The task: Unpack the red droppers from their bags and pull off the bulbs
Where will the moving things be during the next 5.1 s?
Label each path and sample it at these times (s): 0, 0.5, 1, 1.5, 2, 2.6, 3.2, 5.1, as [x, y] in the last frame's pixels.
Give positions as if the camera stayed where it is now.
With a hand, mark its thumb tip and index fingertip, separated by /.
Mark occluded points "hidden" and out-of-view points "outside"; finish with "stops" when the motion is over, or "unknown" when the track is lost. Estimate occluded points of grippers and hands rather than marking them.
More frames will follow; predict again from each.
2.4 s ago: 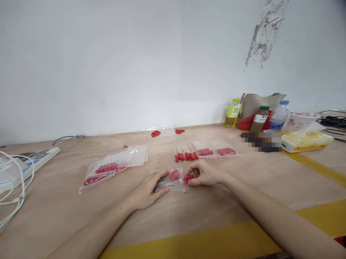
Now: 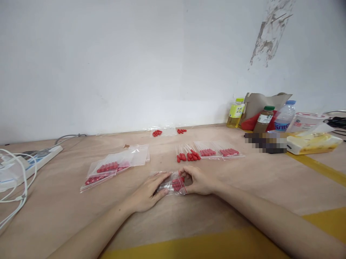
clear zip bag: [169, 183] [170, 184] [170, 183] [171, 183] [171, 182] [171, 183] hidden [129, 155]
bunch of red-bulb droppers: [176, 185] [181, 185] [192, 169] [192, 142] [184, 151] [182, 153] stops
right hand: [181, 193]/[179, 179] [184, 192]/[182, 183] [196, 168]/[196, 164] [193, 144]/[191, 142] [183, 153]/[180, 152] [177, 157]/[181, 153] [190, 151]/[190, 152] unknown

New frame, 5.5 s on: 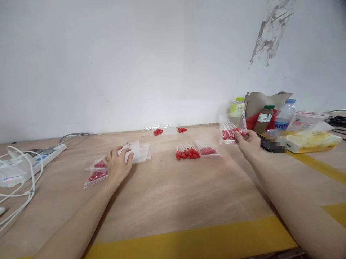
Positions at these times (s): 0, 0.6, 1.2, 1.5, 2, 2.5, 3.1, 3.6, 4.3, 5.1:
clear zip bag: [232, 129] [167, 192] [166, 193] [167, 193] [167, 195] [166, 195] [164, 190] [167, 189] [167, 182] [169, 183]
bunch of red-bulb droppers: hidden hidden hidden hidden hidden hidden hidden hidden [174, 183] [181, 187]
left hand: [131, 153]/[130, 150] [173, 196]/[177, 175] [170, 178]/[179, 171] [177, 177]/[182, 177] [173, 175]/[179, 177] [175, 177]/[176, 182] [169, 171]/[175, 174] [165, 209]/[172, 179] [168, 192]/[173, 172] [168, 193]/[174, 173]
right hand: [235, 131]/[237, 131] [177, 177]/[176, 166] [177, 183]/[183, 169] [178, 182]/[185, 170] [181, 180]/[179, 180] [183, 179]/[176, 182] [192, 186]/[186, 189] [183, 190]/[174, 188] [181, 195]/[179, 181] [190, 194]/[187, 187]

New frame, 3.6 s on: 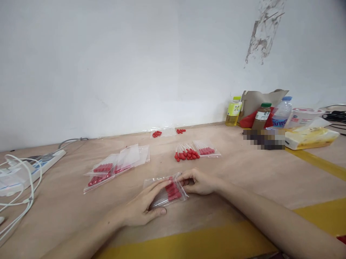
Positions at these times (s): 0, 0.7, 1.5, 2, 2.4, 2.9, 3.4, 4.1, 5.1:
clear zip bag: [167, 191] [166, 185] [169, 185] [167, 183] [164, 181] [165, 180] [164, 181] [168, 188] [169, 188]
bunch of red-bulb droppers: hidden [174, 185] [181, 189] [192, 168] [191, 137] [180, 153] [180, 153] hidden hidden
bunch of red-bulb droppers: hidden hidden [171, 182] [169, 180] [166, 179] [166, 179] [166, 178] [172, 189] [182, 181]
left hand: [164, 212]/[171, 181] [167, 194]/[171, 175] [168, 196]/[173, 176] [165, 194]/[169, 175] [162, 192]/[167, 175] [162, 192]/[167, 176] [162, 194]/[165, 173] [168, 197]/[171, 175] [168, 198]/[171, 178]
right hand: [182, 192]/[174, 191] [181, 197]/[178, 183] [189, 196]/[186, 188] [196, 162]/[193, 160] [193, 137]/[191, 135] [178, 154]/[177, 156] [182, 158]/[182, 160] [178, 199]/[179, 183] [182, 184]/[183, 182]

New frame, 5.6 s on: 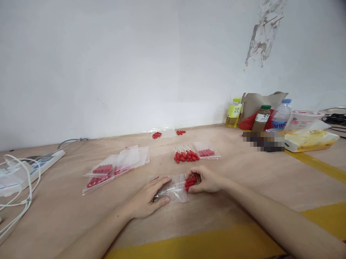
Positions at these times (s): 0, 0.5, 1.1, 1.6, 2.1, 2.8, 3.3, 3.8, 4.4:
clear zip bag: [170, 189] [166, 185] [162, 181] [152, 187] [140, 178] [124, 166] stops
clear zip bag: [207, 150] [207, 150] [207, 150] [207, 150] [207, 150] [207, 150] [204, 149] [205, 150] [200, 141]
bunch of red-bulb droppers: [187, 184] [190, 185] [195, 177] [195, 169] [196, 147] [170, 156] [173, 157] stops
right hand: [190, 192]/[187, 182] [195, 194]/[189, 183] [201, 184]/[195, 176] [197, 172]/[196, 167] [193, 148]/[192, 148] [165, 163]/[167, 157] [210, 146]/[214, 146] [210, 149]/[214, 153] [209, 136]/[209, 140]

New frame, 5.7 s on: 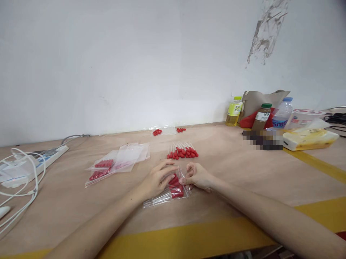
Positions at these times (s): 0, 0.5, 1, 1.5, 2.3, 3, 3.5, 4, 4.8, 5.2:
clear zip bag: [168, 189] [168, 191] [169, 192] [170, 191] [174, 183] [171, 182] stops
bunch of red-bulb droppers: hidden hidden hidden hidden hidden [176, 182] [185, 177] [195, 171] [203, 146] [201, 149]
left hand: [173, 176]/[180, 169] [184, 178]/[188, 181] [180, 177]/[182, 182] [177, 173]/[175, 177] [174, 194]/[176, 172] [170, 192]/[174, 173] stops
right hand: [178, 183]/[188, 171] [180, 184]/[184, 173] [178, 179]/[183, 181] [183, 176]/[185, 177] [185, 184]/[177, 179] [185, 185]/[180, 183] [190, 185]/[188, 174] [198, 175]/[196, 171] [204, 148]/[202, 146] [199, 151]/[199, 148]

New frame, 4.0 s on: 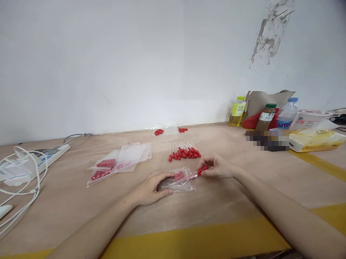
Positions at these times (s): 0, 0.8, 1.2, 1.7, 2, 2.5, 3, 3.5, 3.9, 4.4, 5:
bunch of red-bulb droppers: [199, 172] [206, 146] [204, 149] [203, 152] stops
bunch of red-bulb droppers: [177, 177] [177, 177] [177, 177] [178, 177] [178, 177] [177, 177] [178, 177] [180, 181] [183, 182] [192, 183] [201, 173]
left hand: [172, 192]/[177, 174] [171, 192]/[176, 175] [172, 192]/[176, 175] [171, 191]/[176, 175] [172, 192]/[176, 174] [171, 192]/[176, 174] [172, 194]/[176, 173] [173, 196]/[177, 174] [173, 193]/[179, 175] [173, 199]/[179, 176] [172, 195]/[177, 176]
right hand: [201, 176]/[199, 171] [207, 148]/[204, 146] [202, 151]/[202, 148] [204, 149]/[202, 153] [203, 151]/[203, 152] [205, 148]/[205, 148] [190, 180]/[191, 179] [183, 190]/[186, 179] [186, 192]/[185, 181] [193, 190]/[193, 184] [205, 177]/[202, 170]

